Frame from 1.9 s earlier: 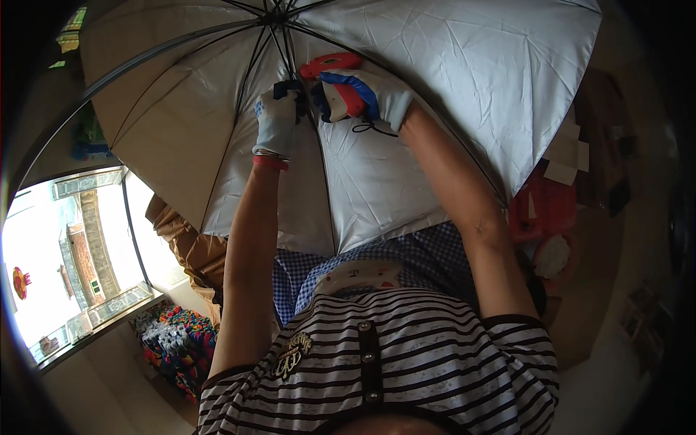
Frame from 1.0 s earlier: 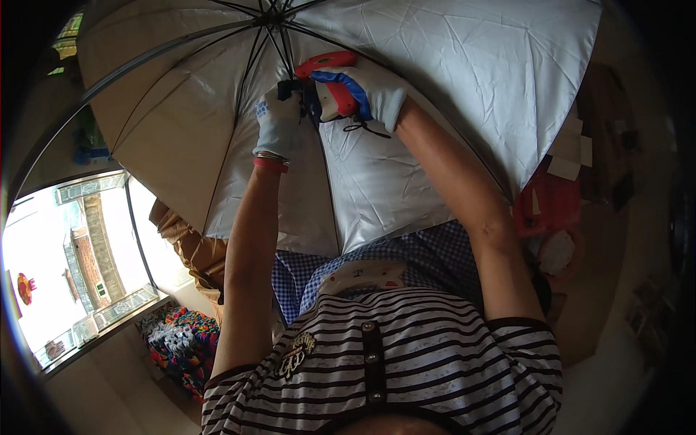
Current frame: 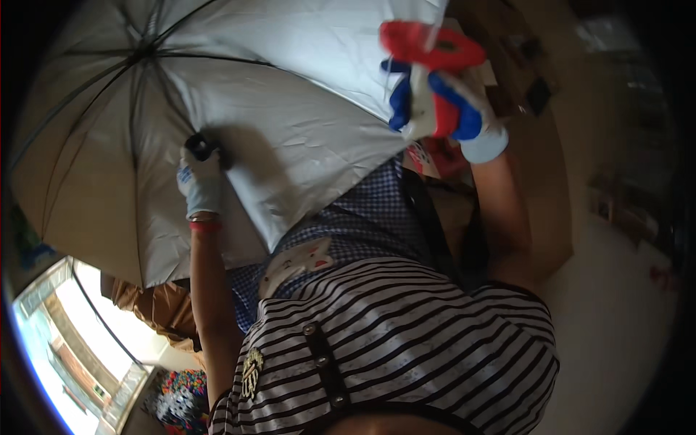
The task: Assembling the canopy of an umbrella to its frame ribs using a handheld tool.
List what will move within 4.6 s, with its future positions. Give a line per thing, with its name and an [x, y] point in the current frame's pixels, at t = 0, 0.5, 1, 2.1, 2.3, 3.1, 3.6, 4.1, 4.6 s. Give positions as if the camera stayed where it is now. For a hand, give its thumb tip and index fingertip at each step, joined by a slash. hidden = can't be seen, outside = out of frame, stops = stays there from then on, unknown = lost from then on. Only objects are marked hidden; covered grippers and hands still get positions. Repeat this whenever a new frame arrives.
silver-lined tan umbrella: [196, 120] [215, 115] [218, 120] [231, 127] [225, 130] [226, 128] [217, 118] [216, 115] [210, 108]
red tagging gun: [435, 60] [483, 139] [473, 130] stops
red tagging gun: [452, 129] [452, 129] [452, 129] outside [238, 103] [233, 143] [238, 139] [239, 132] [232, 127]
left hand: [212, 150]/[195, 143] [217, 145]/[201, 137] [211, 147]/[199, 139] [199, 116]/[198, 123] [196, 108]/[195, 116] [196, 107]/[198, 111] [191, 112]/[198, 113] [191, 111]/[198, 109] [180, 108]/[181, 107]
right hand: [434, 80]/[395, 65] [465, 143]/[473, 141] [468, 133]/[486, 133] outside [225, 116]/[229, 105] [222, 155]/[225, 157] [227, 144]/[228, 146] [230, 137]/[228, 143] [227, 139]/[225, 142]

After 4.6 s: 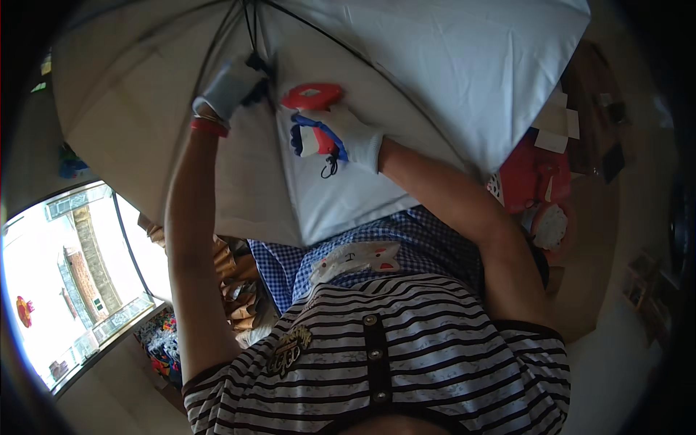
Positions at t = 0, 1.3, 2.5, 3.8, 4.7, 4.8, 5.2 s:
red tagging gun: [314, 105] [321, 93] [327, 93] [321, 85] [324, 105] stops
left hand: [263, 74]/[264, 73] [275, 60]/[266, 64] [282, 74]/[287, 79] [272, 72]/[257, 73] [288, 74]/[283, 78] [286, 76]/[282, 79] [280, 68]/[283, 72]
right hand: [306, 115]/[303, 118] [306, 103]/[311, 109] [322, 117]/[321, 100] [308, 97]/[315, 101] [308, 118]/[312, 121] [309, 115]/[315, 117] [315, 106]/[313, 109]

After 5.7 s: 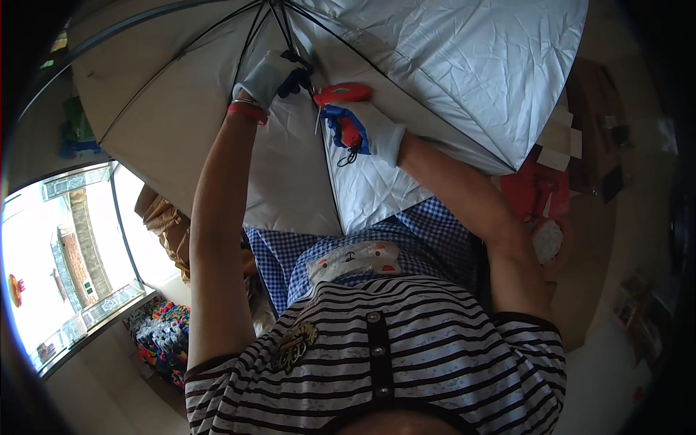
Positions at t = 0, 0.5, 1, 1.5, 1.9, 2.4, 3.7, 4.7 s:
silver-lined tan umbrella: [315, 76] [275, 72] [302, 90] [310, 85] [317, 82] [311, 82] [309, 77] [293, 78]
red tagging gun: [345, 102] [342, 58] [350, 102] [340, 100] [331, 112] [337, 104] [337, 107] [345, 94]
left hand: [305, 68]/[310, 70] [216, 43]/[212, 37] [247, 62]/[231, 58] [299, 64]/[296, 73] [300, 66]/[296, 74] [292, 69]/[294, 74] [295, 70]/[296, 79] [255, 57]/[254, 53]
right hand: [330, 104]/[321, 107] [328, 67]/[323, 61] [334, 112]/[333, 107] [326, 112]/[328, 109] [318, 120]/[320, 125] [325, 105]/[324, 109] [323, 111]/[324, 112] [334, 96]/[327, 98]

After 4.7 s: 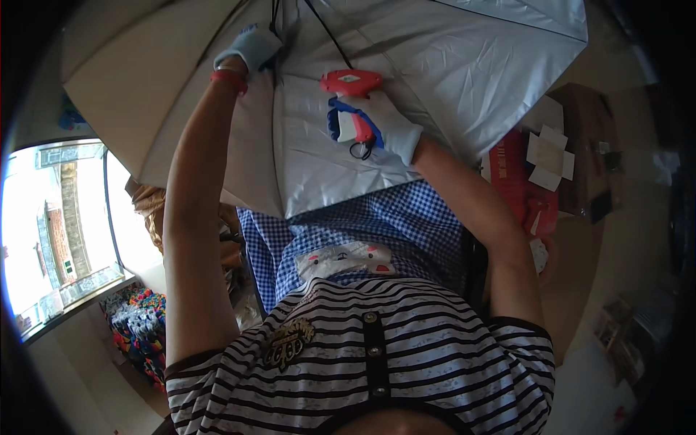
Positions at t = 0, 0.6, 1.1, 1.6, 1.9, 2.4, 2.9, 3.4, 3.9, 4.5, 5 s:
silver-lined tan umbrella: [304, 71] [313, 87] [328, 80] [326, 81] [326, 78] [321, 69] [304, 61] [323, 72] [322, 90] [327, 84] [331, 84]
red tagging gun: [353, 91] [355, 84] [341, 105] [338, 110] [339, 106] [336, 99] [299, 80] [301, 88] [349, 83] [331, 117] [341, 116]
left hand: [270, 45]/[270, 41] [297, 73]/[280, 68] [314, 67]/[312, 75] [305, 79]/[302, 82] [304, 76]/[305, 79] [300, 64]/[298, 67] [265, 45]/[264, 43] [240, 44]/[235, 41] [304, 69]/[291, 69] [312, 67]/[305, 81] [299, 83]/[299, 86]
right hand: [343, 91]/[335, 93] [341, 94]/[338, 87] [324, 111]/[329, 110] [319, 114]/[324, 114] [325, 109]/[325, 111] [324, 105]/[317, 111] [285, 84]/[276, 90] [289, 110]/[292, 103] [333, 101]/[338, 94] [315, 121]/[319, 122] [325, 117]/[320, 122]

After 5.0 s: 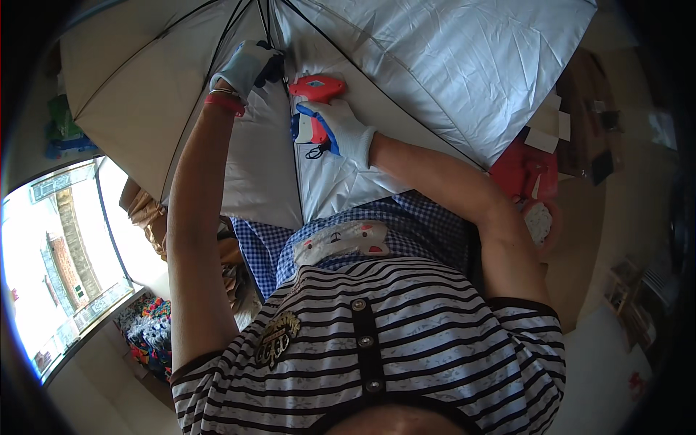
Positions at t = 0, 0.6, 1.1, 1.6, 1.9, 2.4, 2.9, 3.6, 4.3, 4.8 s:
silver-lined tan umbrella: [304, 65] [287, 53] [282, 68] [293, 59] [297, 62] [296, 63] [289, 54] [275, 62] [293, 59] [293, 60]
red tagging gun: [319, 96] [302, 73] [317, 65] [311, 84] [310, 86] [312, 87] [312, 83] [318, 62] [309, 82] [309, 82]
left hand: [272, 69]/[272, 72] [231, 46]/[226, 45] [266, 54]/[248, 55] [274, 49]/[276, 61] [276, 51]/[276, 61] [269, 59]/[271, 64] [275, 59]/[276, 66] [212, 39]/[196, 36] [276, 46]/[272, 56] [271, 50]/[267, 60]
right hand: [301, 99]/[297, 105] [292, 82]/[291, 84] [306, 77]/[306, 80] [296, 94]/[298, 98] [295, 94]/[298, 98] [295, 91]/[293, 96] [298, 87]/[295, 95] [301, 73]/[303, 76] [293, 92]/[296, 95] [292, 91]/[299, 97]

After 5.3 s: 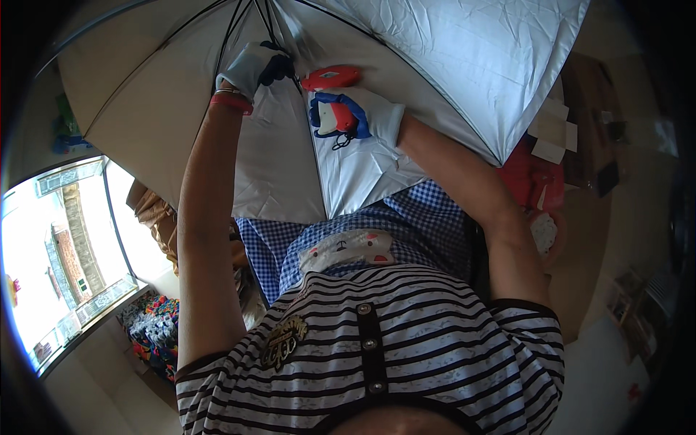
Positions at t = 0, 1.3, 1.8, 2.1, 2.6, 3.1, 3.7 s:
silver-lined tan umbrella: [304, 65] [285, 36] [221, 53] [91, 124] [39, 247] [116, 325] [103, 292]
red tagging gun: [333, 87] [504, 91] [510, 167] [519, 183] hidden hidden hidden
left hand: [287, 62]/[288, 63] outside [194, 28]/[198, 22] [47, 107]/[44, 109] unknown
right hand: [324, 98]/[315, 97] [493, 113]/[488, 79] [512, 182]/[524, 180] [510, 185]/[525, 181] [484, 105]/[492, 85] [291, 267]/[275, 255] [243, 240]/[250, 240]

